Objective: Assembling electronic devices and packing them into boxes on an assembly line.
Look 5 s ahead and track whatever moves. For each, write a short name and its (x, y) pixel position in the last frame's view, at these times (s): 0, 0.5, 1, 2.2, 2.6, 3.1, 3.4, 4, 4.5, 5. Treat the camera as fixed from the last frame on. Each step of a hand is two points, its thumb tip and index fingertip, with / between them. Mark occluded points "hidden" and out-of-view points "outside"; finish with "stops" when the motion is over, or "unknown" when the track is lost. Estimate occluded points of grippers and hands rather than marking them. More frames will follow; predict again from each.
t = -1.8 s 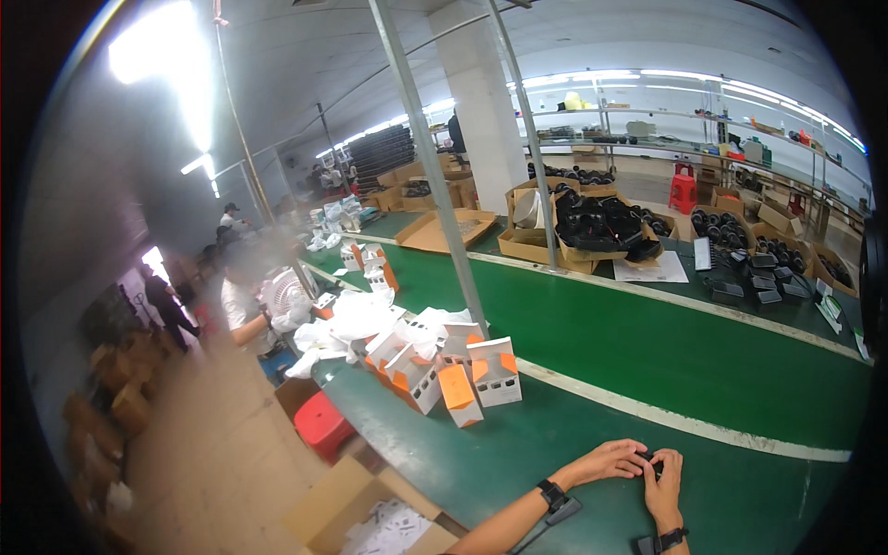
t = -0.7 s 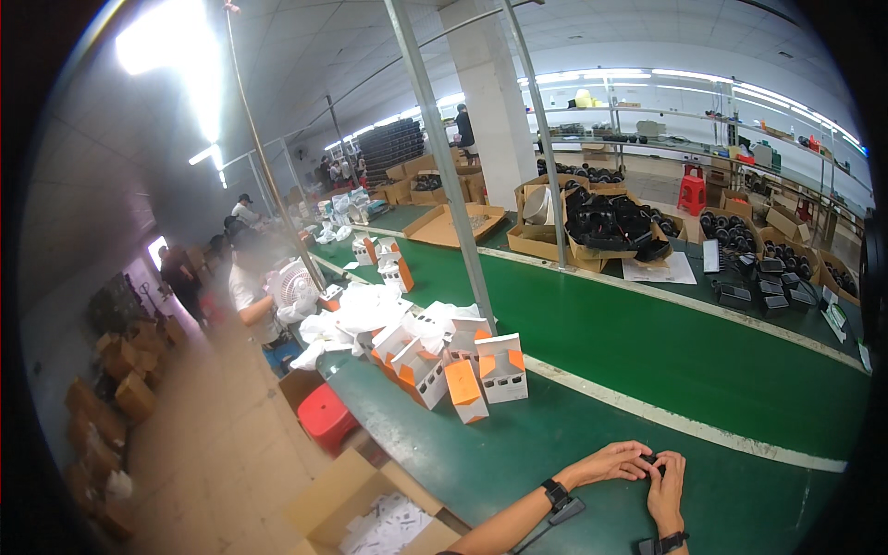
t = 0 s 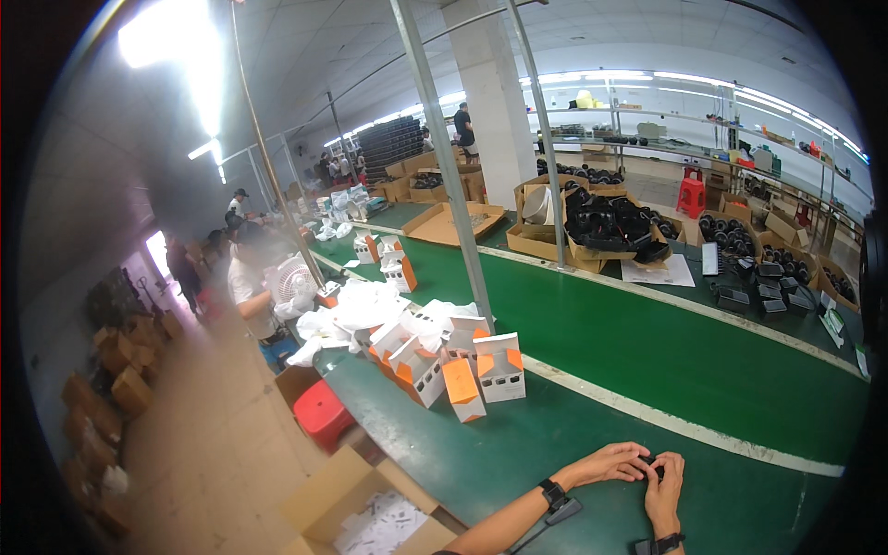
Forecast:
left hand: (639, 451)/(651, 455) (633, 453)/(646, 453) (632, 462)/(637, 447) (638, 475)/(642, 469) stops

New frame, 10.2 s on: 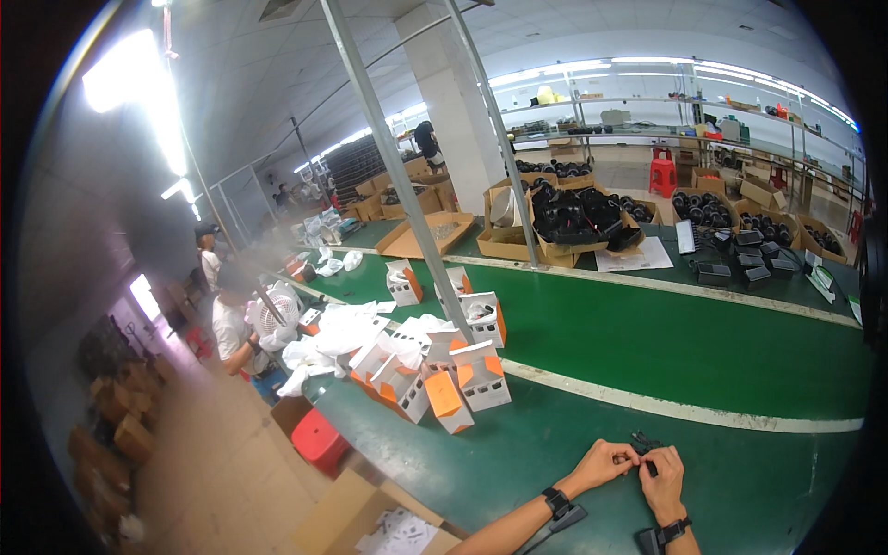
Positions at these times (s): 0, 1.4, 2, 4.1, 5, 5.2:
white and orange product box: (483, 321) (483, 321) (483, 321) (564, 506) (581, 496) (584, 497)
coiled black USB cable: hidden hidden hidden (652, 464) (587, 493) (590, 497)
left hand: (634, 462)/(637, 461) (634, 464)/(637, 464) (629, 467)/(632, 470) (565, 524)/(522, 469) (573, 510)/(569, 475) (579, 507)/(576, 474)
right hand: (646, 464)/(650, 461) (647, 467)/(649, 462) (645, 468)/(653, 463) (671, 469)/(670, 462) (604, 511)/(594, 499) (609, 502)/(603, 489)

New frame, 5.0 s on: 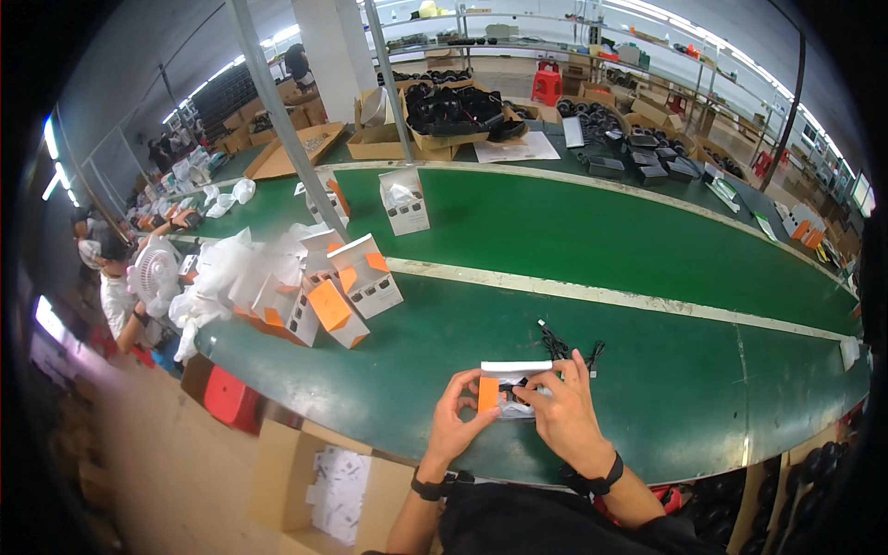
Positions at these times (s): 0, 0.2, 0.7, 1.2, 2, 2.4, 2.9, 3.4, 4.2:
white and orange product box: (512, 390) (516, 390) (522, 391) (539, 389) (541, 371) (604, 321) (697, 247) stops
white and orange product box: (405, 203) (405, 203) (405, 203) (405, 203) (405, 203) (405, 203) (488, 208) (524, 379) (502, 387)
coiled black USB cable: (595, 357) (595, 357) (595, 357) (595, 357) (595, 357) (595, 357) (595, 357) (590, 364) (490, 392)
left hand: (502, 410)/(485, 372) (507, 405)/(493, 370) (505, 398)/(497, 374) (509, 432)/(504, 406) (500, 428)/(508, 400) (493, 304)/(474, 251) (469, 231)/(445, 207) (489, 404)/(461, 357) (491, 380)/(460, 358)
right hand: (536, 406)/(521, 394) (538, 395)/(528, 381) (535, 420)/(549, 398) (535, 425)/(540, 413) (536, 423)/(533, 399) (594, 350)/(599, 325) (625, 348)/(627, 339) (593, 374)/(596, 359) (512, 412)/(501, 398)

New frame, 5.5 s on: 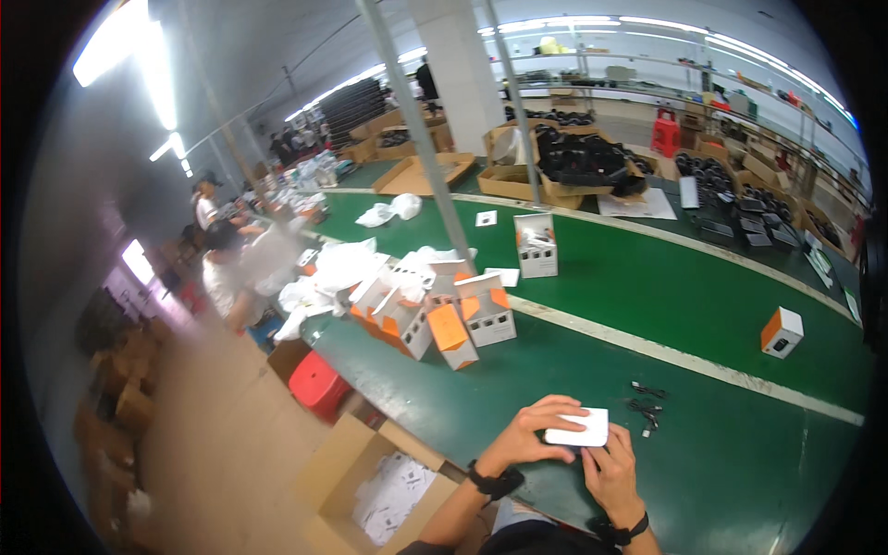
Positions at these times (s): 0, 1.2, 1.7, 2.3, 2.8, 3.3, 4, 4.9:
white and orange product box: (576, 429) (723, 328) (812, 337) stops
white and orange product box: (536, 246) (545, 249) (593, 365) (572, 408) (568, 405) (569, 398) (575, 412) (673, 350)
coiled black USB cable: hidden hidden (644, 396) (590, 457) (575, 414) hidden hidden hidden
left hand: (576, 449)/(586, 429) (554, 267)/(519, 230) (583, 393)/(572, 347) (581, 478)/(589, 452) (557, 423)/(581, 415) (562, 405)/(574, 394) (567, 430)/(579, 409) (597, 359)/(604, 322)
right hand: (588, 450)/(591, 439) (711, 375)/(725, 365) (648, 412)/(655, 399) (574, 474)/(576, 465) (574, 441)/(600, 387) (586, 434)/(587, 405) (581, 439)/(593, 408) (683, 359)/(702, 337)

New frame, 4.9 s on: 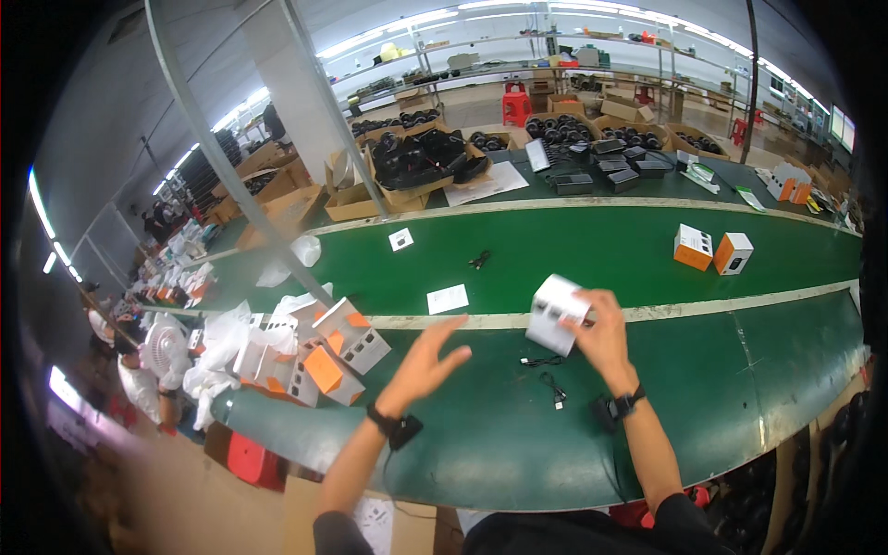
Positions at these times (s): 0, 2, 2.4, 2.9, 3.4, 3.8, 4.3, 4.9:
white and orange product box: (558, 315) (674, 225) stops
small white printed leaflet: (401, 239) (440, 254) (436, 261) (448, 335) outside outside hidden hidden
white paper leaflet: (447, 298) (447, 255) (439, 254) (421, 321) outside outside hidden hidden
left hand: (472, 355)/(467, 317) (451, 260)/(437, 243) (438, 273)/(437, 242) (467, 338)/(458, 328) outside (343, 543)/(343, 554) (459, 458)/(440, 438) (424, 458)/(422, 423)
right hand: (566, 323)/(579, 295) (605, 355)/(603, 352) (593, 353)/(591, 349) (605, 342)/(601, 343) (613, 325)/(609, 322) (611, 331)/(608, 331) (601, 340)/(599, 337) (529, 409)/(528, 356)

